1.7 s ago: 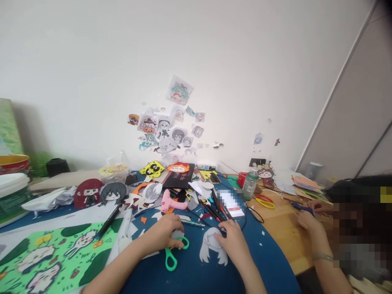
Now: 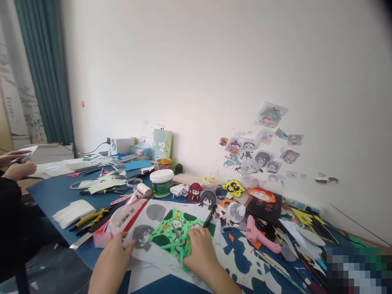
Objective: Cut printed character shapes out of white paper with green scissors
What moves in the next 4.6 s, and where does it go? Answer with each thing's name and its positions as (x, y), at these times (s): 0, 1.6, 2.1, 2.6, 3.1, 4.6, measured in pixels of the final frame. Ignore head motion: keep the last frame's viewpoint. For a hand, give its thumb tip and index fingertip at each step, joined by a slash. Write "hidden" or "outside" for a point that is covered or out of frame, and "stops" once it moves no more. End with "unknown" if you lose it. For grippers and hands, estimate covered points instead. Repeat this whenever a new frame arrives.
green scissors: (179, 245) (194, 227) (195, 225) (195, 224) (201, 222) (204, 221)
green cartoon-patterned sheet: (181, 231) (189, 218) (190, 212) (190, 210) hidden hidden
white sheet printed with round portrait and gray circle: (147, 229) (154, 223) (168, 207) (166, 206) (182, 199) (190, 199)
white sheet with rabbit outline drawings: hidden (190, 269) (190, 269) (178, 244) (190, 233) (195, 229)
right hand: (185, 257)/(187, 244) (195, 239)/(197, 221) (203, 236)/(199, 220) (201, 234)/(199, 219) (195, 231)/(198, 217) (204, 227)/(206, 214)

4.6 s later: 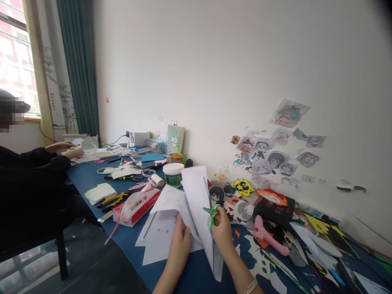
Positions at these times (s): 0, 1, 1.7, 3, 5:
green scissors: (211, 214) (216, 208) (217, 208) (219, 208) (215, 211)
white sheet with rabbit outline drawings: (202, 220) (207, 222) (208, 222) (203, 207) (198, 254)
white sheet printed with spiky gray hair: (164, 229) (164, 229) (183, 218) (195, 199) hidden
left hand: (186, 225)/(179, 211) (163, 228)/(156, 218) (168, 229)/(164, 214) (215, 236)/(216, 215) unknown
right hand: (210, 219)/(213, 207) (220, 218)/(219, 206) (222, 218)/(221, 206) (216, 214)/(216, 207) (210, 214)/(202, 218)

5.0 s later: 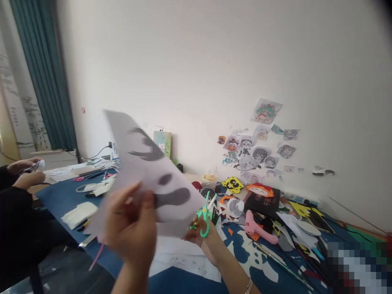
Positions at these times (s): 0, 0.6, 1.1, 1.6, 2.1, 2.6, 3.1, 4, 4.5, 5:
green scissors: (205, 214) (245, 201) (247, 195) (246, 198) (245, 205) (240, 204) (247, 207) (258, 197) (263, 197) (262, 197)
white sheet printed with pigtailed character and hair shapes: hidden (184, 197) (188, 215) (223, 239) (225, 246) (220, 243) (231, 248) (236, 229) (235, 225) (234, 224)
right hand: (199, 218)/(193, 223) (249, 204)/(232, 205) (236, 198)/(238, 194) (245, 203)/(244, 196) (248, 215)/(245, 209) (243, 207)/(245, 205) (253, 217)/(250, 210) (258, 205)/(259, 196) (258, 201)/(262, 194) (256, 200)/(260, 193)

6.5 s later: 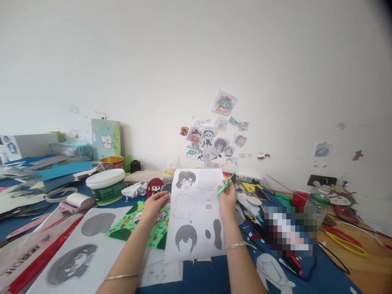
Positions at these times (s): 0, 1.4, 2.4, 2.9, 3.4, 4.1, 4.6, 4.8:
green scissors: (226, 185) (227, 185) (229, 185) (230, 184) (224, 186) (193, 196) stops
white sheet printed with pigtailed character and hair shapes: (197, 213) (197, 213) (197, 212) (198, 213) (197, 215) (199, 224) stops
left hand: (170, 195)/(168, 193) (175, 196)/(173, 195) (175, 196)/(173, 194) (174, 195)/(173, 194) (172, 190)/(170, 186) (188, 197)/(186, 194) (186, 201)/(189, 196) (187, 201)/(191, 198)
right hand: (219, 186)/(223, 181) (220, 186)/(224, 180) (221, 185)/(226, 180) (221, 185)/(225, 180) (223, 190)/(225, 186) (194, 201)/(192, 195) (196, 204)/(193, 199) (197, 204)/(193, 199)

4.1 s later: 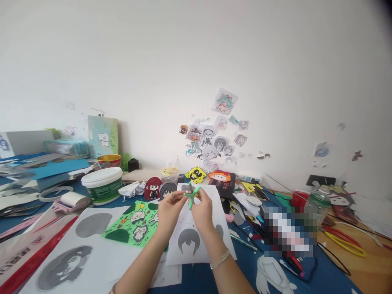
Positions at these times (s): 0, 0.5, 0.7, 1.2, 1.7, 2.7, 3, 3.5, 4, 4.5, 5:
green scissors: (192, 196) (190, 197) (191, 197) (193, 196) (201, 192) (194, 193) stops

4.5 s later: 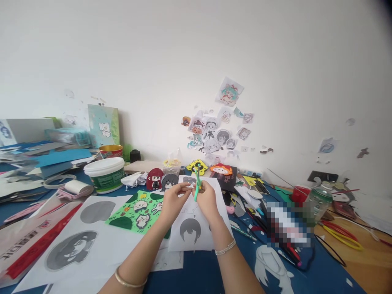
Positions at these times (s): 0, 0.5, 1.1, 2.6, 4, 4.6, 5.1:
green scissors: (198, 184) (195, 185) (229, 178) (227, 178) (213, 190) stops
white sheet printed with pigtailed character and hair shapes: (198, 214) (198, 214) (199, 213) (186, 200) (174, 206) stops
left hand: (191, 191)/(191, 186) (191, 192)/(191, 185) (172, 182)/(170, 182) (168, 178)/(168, 178) (164, 179)/(163, 177) stops
right hand: (195, 189)/(193, 187) (196, 192)/(193, 189) (220, 179)/(219, 179) (218, 178)/(219, 177) (208, 197)/(212, 204) stops

